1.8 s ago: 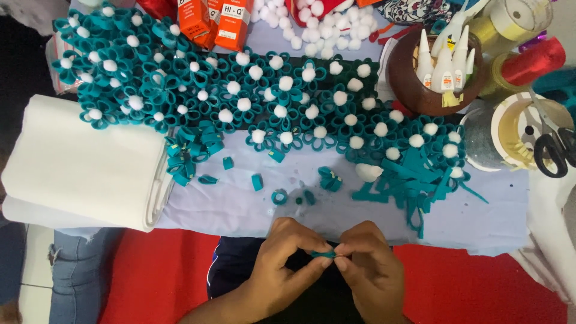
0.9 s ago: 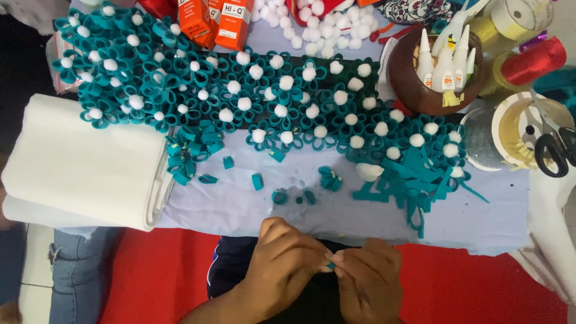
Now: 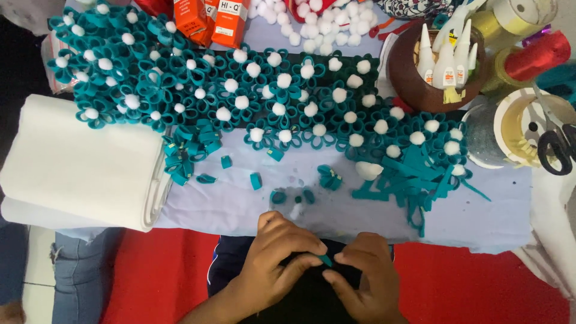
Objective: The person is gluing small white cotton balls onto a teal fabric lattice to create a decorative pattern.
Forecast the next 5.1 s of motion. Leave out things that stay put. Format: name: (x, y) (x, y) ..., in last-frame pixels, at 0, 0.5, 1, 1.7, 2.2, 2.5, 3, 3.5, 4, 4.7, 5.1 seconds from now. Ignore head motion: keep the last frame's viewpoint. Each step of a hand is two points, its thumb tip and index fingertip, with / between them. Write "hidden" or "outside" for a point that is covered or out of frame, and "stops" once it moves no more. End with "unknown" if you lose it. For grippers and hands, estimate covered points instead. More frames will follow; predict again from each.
teal felt petal loop: (326, 260) (331, 257) (342, 255) (327, 213) stops
teal felt petal loop: (309, 195) (309, 195) (309, 195) (309, 195) (309, 195) (313, 219) (323, 256) (332, 265) (313, 231) (294, 198) (295, 196)
left hand: (320, 256)/(324, 249) (321, 257)/(317, 243) (315, 261)/(331, 243) (287, 213)/(296, 207) (303, 200)/(309, 189) (315, 225)/(314, 216) (326, 253)/(324, 250) (324, 260)/(328, 260) (296, 213)/(298, 203) (294, 212)/(286, 192) (277, 216)/(272, 196)
right hand: (326, 272)/(338, 256) (342, 264)/(345, 256) (350, 260)/(355, 255) (329, 226)/(338, 229) (326, 227)/(329, 215) (335, 233)/(338, 225) (334, 263)/(340, 252) (336, 265)/(337, 268) (358, 220)/(356, 218) (337, 225)/(333, 222) (301, 215)/(292, 201)

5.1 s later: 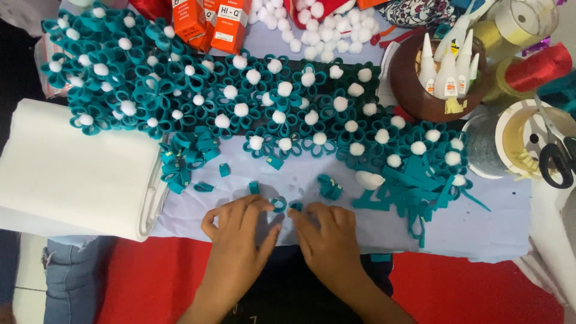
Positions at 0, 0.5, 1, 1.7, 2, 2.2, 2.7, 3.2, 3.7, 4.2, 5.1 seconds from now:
teal felt petal loop: (327, 223) (327, 224) (313, 214) (314, 216) (314, 216) (315, 216) (315, 214) (317, 224) (327, 241) (334, 250) (337, 251)
teal felt petal loop: (295, 207) (357, 219) (333, 218) (323, 215) (324, 214) (323, 215) (327, 219) stops
small white glue bottle: (368, 180) (368, 180) (368, 180) (368, 180) (368, 180) (368, 180) (368, 180) (370, 184) (385, 251) (389, 267) (389, 266)
left hand: (277, 227)/(272, 206) (318, 239)/(325, 230) (303, 224)/(314, 216) (314, 230)/(313, 207) (316, 224)/(314, 206) (317, 228)/(311, 206) (307, 224)/(313, 219) (313, 233)/(312, 226) (323, 248)/(320, 241) (328, 254)/(324, 251) (330, 256)/(330, 251)
right hand: (301, 225)/(291, 211) (361, 232)/(359, 224) (338, 234)/(332, 223) (328, 231)/(327, 214) (327, 229)/(329, 211) (326, 229)/(328, 211) (350, 220)/(386, 196) (365, 188)/(372, 177) (389, 257)/(394, 239) (398, 269)/(394, 254) (399, 268)/(398, 256)

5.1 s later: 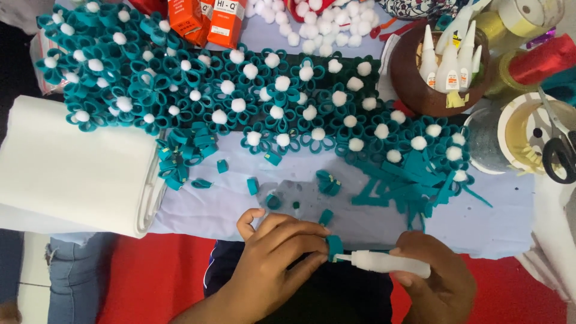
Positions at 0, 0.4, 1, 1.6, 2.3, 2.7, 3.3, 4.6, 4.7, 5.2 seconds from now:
teal felt petal loop: (334, 248) (333, 248) (333, 247) (332, 247) (329, 246) (310, 220) (310, 220) (306, 222) (307, 222) (309, 213)
teal felt petal loop: (326, 217) (326, 217) (326, 217) (326, 217) (326, 217) (326, 217) (326, 217) (334, 219) (333, 221) (341, 258)
small white glue bottle: (387, 263) (391, 262) (393, 263) (392, 267) (400, 242) (381, 218) (371, 214) (361, 218) stops
left hand: (327, 253)/(327, 247) (327, 250)/(326, 247) (326, 251)/(325, 245) (325, 251)/(325, 249) (322, 248)/(323, 248) (297, 232)/(304, 223) (294, 230)/(302, 221) (290, 232)/(300, 221) (291, 231)/(302, 220) (291, 218)/(301, 215)
right hand: (397, 265)/(397, 253) (400, 265)/(397, 253) (404, 265)/(398, 252) (400, 271)/(399, 255) (416, 248)/(408, 232) (376, 223)/(379, 205) (362, 221)/(373, 211) (331, 239)/(330, 225) (334, 237)/(336, 224) (346, 275)/(343, 274)

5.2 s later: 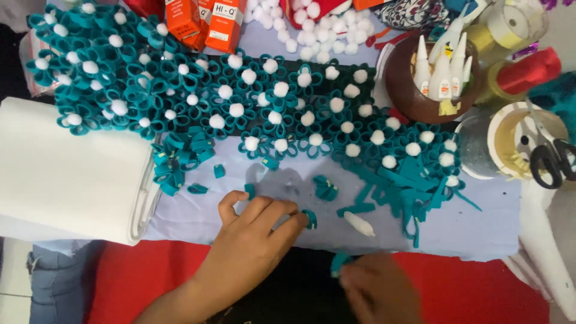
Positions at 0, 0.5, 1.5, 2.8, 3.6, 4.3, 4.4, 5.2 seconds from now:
teal felt petal loop: (310, 219) (339, 214) (342, 218) (342, 239) (347, 237) (342, 235) (340, 236) (338, 242)
teal felt petal loop: (339, 263) (362, 212) (358, 215) (358, 237) (363, 240) (356, 237) (353, 238) (353, 246)
left hand: (291, 224)/(302, 221) (316, 215)/(327, 225) (328, 223)/(333, 236) (330, 230)/(330, 252) (355, 269)/(334, 217) (339, 246)/(339, 222) (339, 245)/(336, 225) (340, 248)/(336, 229)
right hand: (344, 280)/(340, 279) (378, 228)/(365, 230) (370, 236)/(358, 236) (363, 251)/(352, 254) (359, 259)/(359, 255) (353, 254)/(353, 249) (347, 258)/(352, 252) (357, 262)/(364, 247)

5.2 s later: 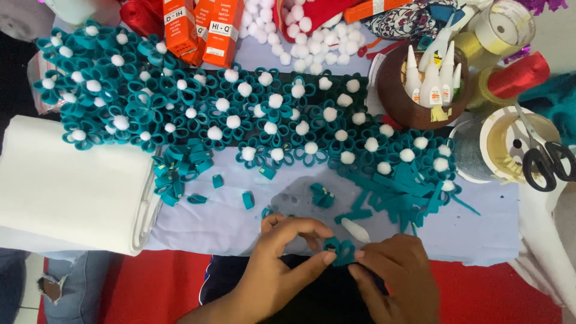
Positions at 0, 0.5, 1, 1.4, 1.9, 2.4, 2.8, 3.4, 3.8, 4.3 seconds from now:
teal felt petal loop: (332, 248) (337, 255) (314, 214) stops
teal felt petal loop: (346, 253) (348, 261) (322, 218) (322, 211) stops
small white glue bottle: (356, 230) (356, 230) (356, 230) (356, 230) (369, 209) (365, 196) (363, 192) (364, 186) (365, 186) (371, 187)
left hand: (333, 255)/(329, 236) (335, 261)/(337, 239) (314, 219)/(314, 208) (318, 213)/(313, 200) (318, 221)/(319, 204) (320, 226)/(309, 203) (313, 219)/(321, 210) (306, 237)/(320, 213) (302, 204)/(306, 189) (314, 199)/(319, 189)
right hand: (352, 268)/(358, 253) (350, 270)/(350, 243) (421, 250)/(410, 235) (363, 256)/(380, 232) (366, 224)/(378, 212) (361, 211)/(373, 201) (358, 208)/(371, 197) (359, 202)/(371, 196) (359, 202)/(373, 197) (366, 203)/(381, 198)

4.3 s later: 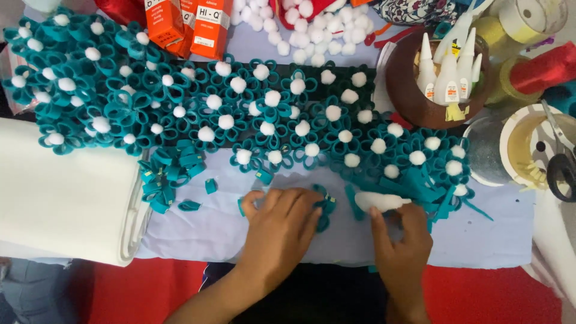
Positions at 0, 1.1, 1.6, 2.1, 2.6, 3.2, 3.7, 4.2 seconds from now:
small white glue bottle: (380, 202) (390, 226) stops
teal felt petal loop: (321, 193) (321, 193) (321, 193) (321, 193) (325, 199) (318, 216) (323, 244) (338, 265)
teal felt petal loop: (328, 205) (328, 205) (328, 205) (328, 205) (330, 210) (326, 197) (342, 204) (342, 204)
flat teal felt strip: hidden (319, 193) (297, 171) (289, 167) stops
left hand: (315, 209)/(321, 199) (315, 202)/(326, 182) (290, 186)/(290, 177) (305, 208)/(319, 206) (309, 215)/(316, 211) (312, 224)/(311, 220) (324, 246)/(320, 241) (335, 268)/(331, 262)
right hand: (372, 211)/(388, 206) (381, 235)/(394, 221) (374, 242)/(404, 219) (337, 281)/(338, 274) (331, 234)/(321, 212) (330, 208)/(327, 198) (343, 248)/(340, 231) (343, 269)/(343, 259)

